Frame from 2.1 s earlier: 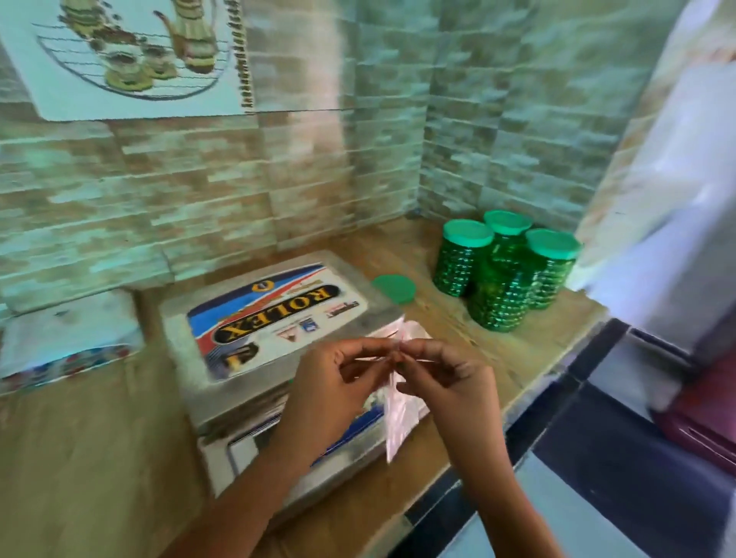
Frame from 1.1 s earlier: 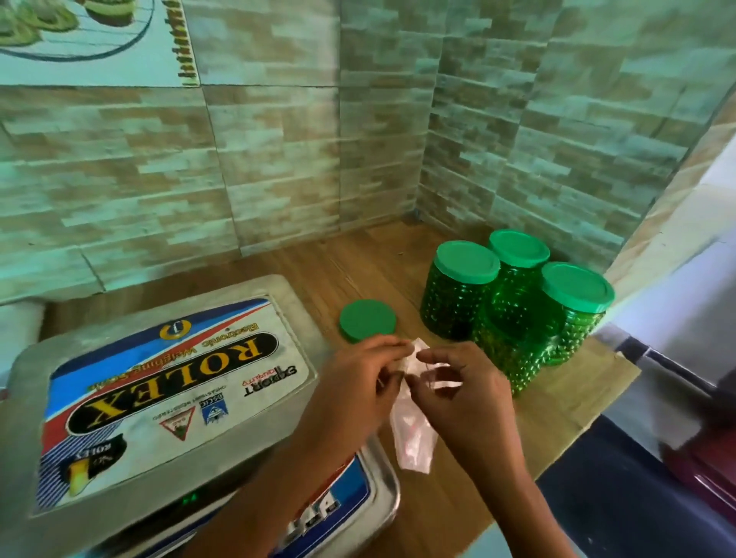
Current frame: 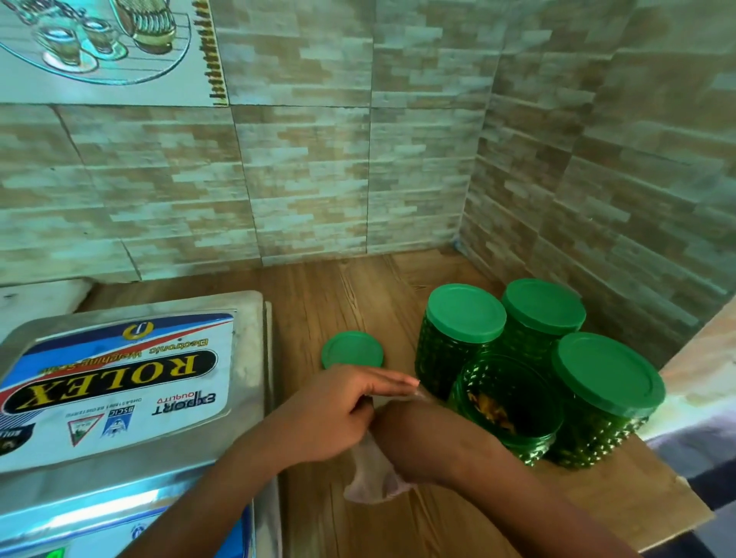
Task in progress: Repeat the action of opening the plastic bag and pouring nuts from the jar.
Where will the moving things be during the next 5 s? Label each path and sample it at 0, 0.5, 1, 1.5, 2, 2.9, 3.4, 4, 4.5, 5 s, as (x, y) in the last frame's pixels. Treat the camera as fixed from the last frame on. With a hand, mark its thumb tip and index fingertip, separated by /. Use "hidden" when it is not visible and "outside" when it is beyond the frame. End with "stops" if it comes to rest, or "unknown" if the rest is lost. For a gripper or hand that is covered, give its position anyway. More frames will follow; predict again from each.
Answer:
clear plastic zip bag: (375, 466) (360, 437) (368, 456) (374, 414) (374, 401) (397, 419) (401, 427) (399, 436) (394, 441) (391, 443)
green textured jar: (506, 408) (506, 408) (496, 420) (479, 412) (465, 385) (470, 369) stops
left hand: (367, 397)/(423, 382) (334, 393)/(376, 365) (365, 429)/(373, 408) (379, 431)/(368, 377) (398, 395)/(395, 356) (412, 402)/(416, 391) (415, 409)/(424, 380) (411, 418)/(408, 416) (405, 419)/(403, 416) (395, 414)/(395, 399)
right hand: (373, 456)/(371, 420) (418, 426)/(419, 405) (468, 456)/(567, 407) (443, 473)/(531, 381) (474, 454)/(497, 313) (513, 423)/(458, 309) (529, 423)/(462, 314) (522, 418)/(459, 307) (521, 418)/(454, 306) (503, 436)/(453, 307)

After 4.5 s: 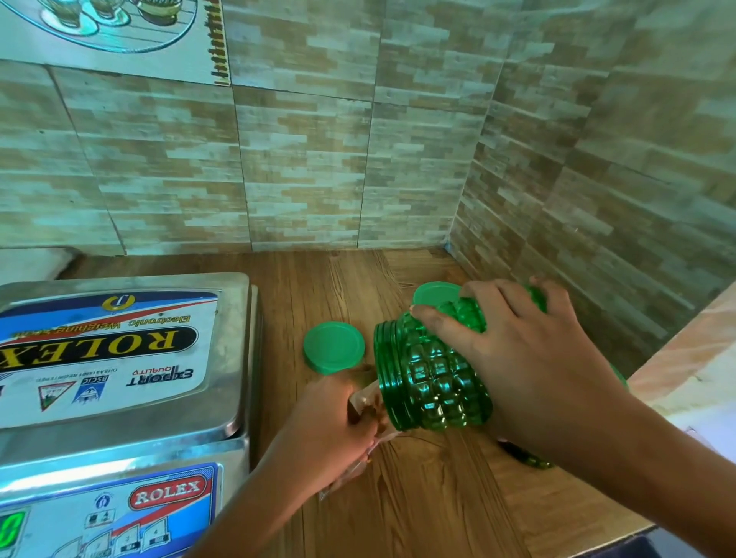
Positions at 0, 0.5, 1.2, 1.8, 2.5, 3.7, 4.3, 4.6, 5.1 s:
clear plastic zip bag: (368, 428) (365, 430) (367, 430) (367, 431) (373, 425) (316, 502) (324, 530) (343, 531) (348, 525)
green textured jar: (446, 364) (447, 363) (450, 373) (459, 375) (474, 421) (474, 412) stops
left hand: (380, 407)/(379, 405) (371, 402)/(372, 387) (374, 409)/(372, 416) (368, 407)/(374, 376) (377, 429)/(364, 373) (269, 509)/(280, 509) (282, 496)/(270, 461) (296, 494)/(291, 481) (285, 491)/(288, 485)
right hand: (492, 413)/(437, 299) (473, 429)/(436, 301) (478, 452)/(447, 322) (470, 456)/(452, 306) (431, 482)/(514, 390) (370, 493)/(369, 479) (394, 495)/(391, 481) (407, 498)/(408, 464) (403, 492)/(407, 489)

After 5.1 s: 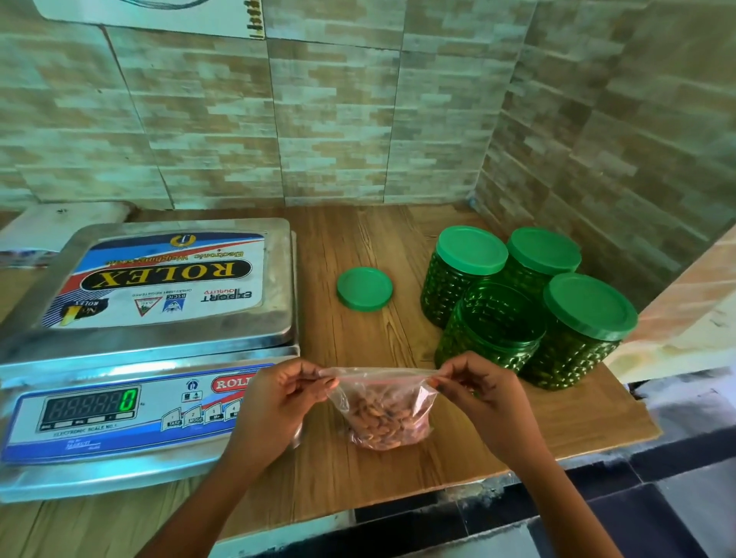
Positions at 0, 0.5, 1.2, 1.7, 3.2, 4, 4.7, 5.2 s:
clear plastic zip bag: (384, 408) (386, 407) (392, 407) (393, 409) (393, 410) (414, 415) (397, 415) (388, 411)
left hand: (332, 385)/(334, 379) (338, 385)/(344, 379) (355, 387)/(361, 381) (371, 389)/(377, 382) (362, 387)/(365, 384) (414, 387)/(409, 385) (379, 387)/(375, 388) (329, 378)/(326, 386)
right hand: (429, 386)/(433, 383) (420, 387)/(418, 370) (417, 383)/(415, 383) (404, 386)/(414, 384) (418, 388)/(419, 389) (434, 388)/(429, 392) (428, 391)/(426, 392) (428, 389)/(430, 394)

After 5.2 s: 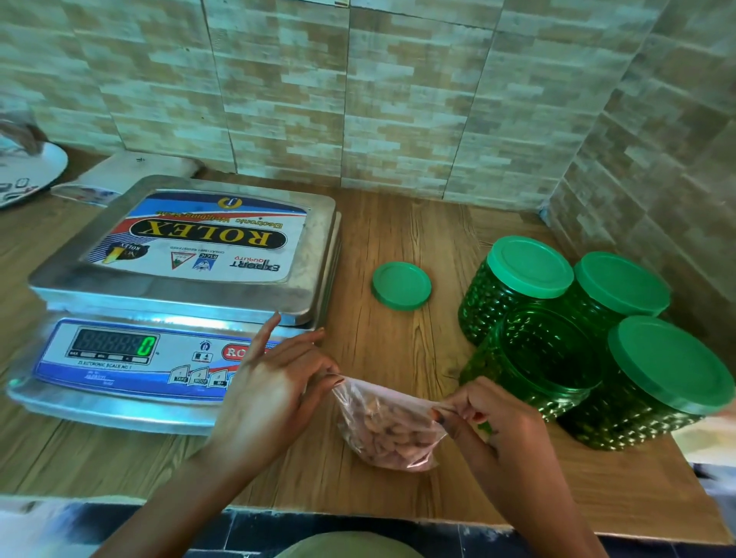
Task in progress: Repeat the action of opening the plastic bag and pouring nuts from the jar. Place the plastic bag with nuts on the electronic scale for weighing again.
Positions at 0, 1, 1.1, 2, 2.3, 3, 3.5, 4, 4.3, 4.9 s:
clear plastic zip bag: (389, 426) (381, 431) (383, 430) (389, 409) (395, 384) (243, 231) (213, 214) (223, 224) (214, 220) (218, 219)
left hand: (335, 373)/(331, 380) (328, 385)/(325, 389) (327, 385)/(322, 389) (376, 449)/(364, 389) (403, 432)/(372, 379) (224, 268)/(210, 222) (191, 226)/(189, 200) (185, 213)/(196, 176) (169, 225)/(181, 187) (15, 280)/outside
right hand: (439, 413)/(440, 420) (435, 416)/(435, 424) (442, 422)/(443, 428) (384, 463)/(401, 411) (401, 423)/(407, 399) (245, 256)/(274, 205) (218, 215)/(225, 171) (225, 213)/(236, 191) (227, 217)/(246, 187) (315, 285)/(335, 269)

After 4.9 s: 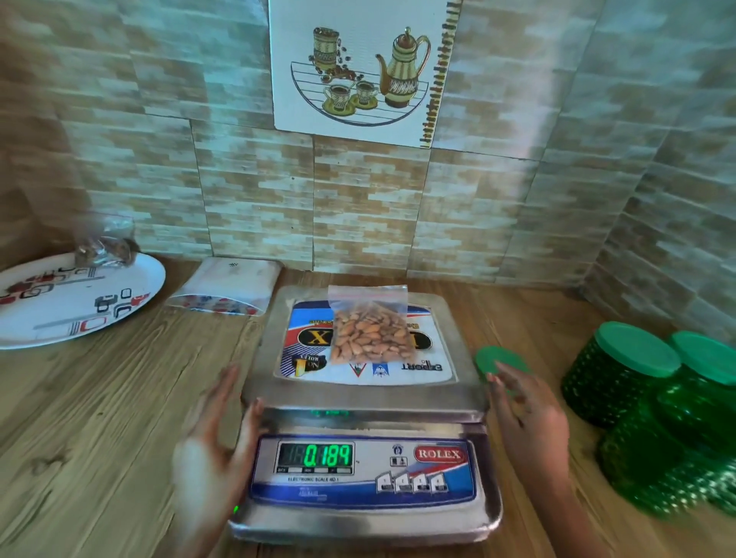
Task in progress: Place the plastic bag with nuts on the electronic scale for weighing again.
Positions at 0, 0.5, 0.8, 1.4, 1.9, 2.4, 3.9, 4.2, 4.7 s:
clear plastic zip bag: (370, 326) (370, 326) (370, 326) (370, 326) (370, 326) (370, 326) (370, 326) (370, 327) (332, 312)
left hand: (259, 403)/(236, 358) (210, 511)/(196, 471) (214, 501)/(200, 458) (215, 494)/(199, 455) (217, 495)/(201, 456) (218, 496)/(202, 457) (223, 355)/(226, 339) (331, 290)/(336, 295) (301, 257)/(312, 260)
right hand: (492, 383)/(495, 365) (505, 479)/(507, 462) (505, 476)/(507, 459) (504, 477)/(506, 460) (503, 479)/(505, 461) (502, 477)/(503, 459) (458, 356)/(455, 332) (399, 321)/(404, 311) (331, 345)/(353, 298)

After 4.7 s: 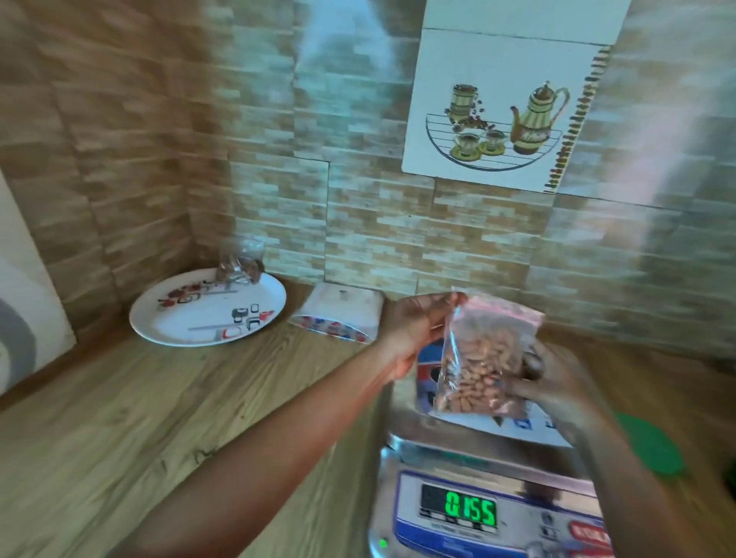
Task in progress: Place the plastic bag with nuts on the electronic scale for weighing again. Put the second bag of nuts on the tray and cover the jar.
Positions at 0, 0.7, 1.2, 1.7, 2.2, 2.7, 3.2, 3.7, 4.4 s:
clear plastic zip bag: (483, 357) (239, 279) (219, 261) stops
left hand: (461, 299)/(466, 302) (211, 300)/(219, 275) (197, 278)/(197, 263) (204, 278)/(203, 267) (203, 272)/(197, 259) (225, 292)/(231, 273) (243, 316)/(264, 294) (354, 380)/(373, 348) (608, 520)/(614, 465)
right hand: (483, 391)/(495, 344) (236, 289)/(241, 273) (218, 289)/(225, 268) (227, 277)/(233, 261) (223, 274)/(239, 263) (239, 292)/(243, 276) (269, 339)/(275, 304) (371, 398)/(385, 357) (618, 530)/(615, 475)

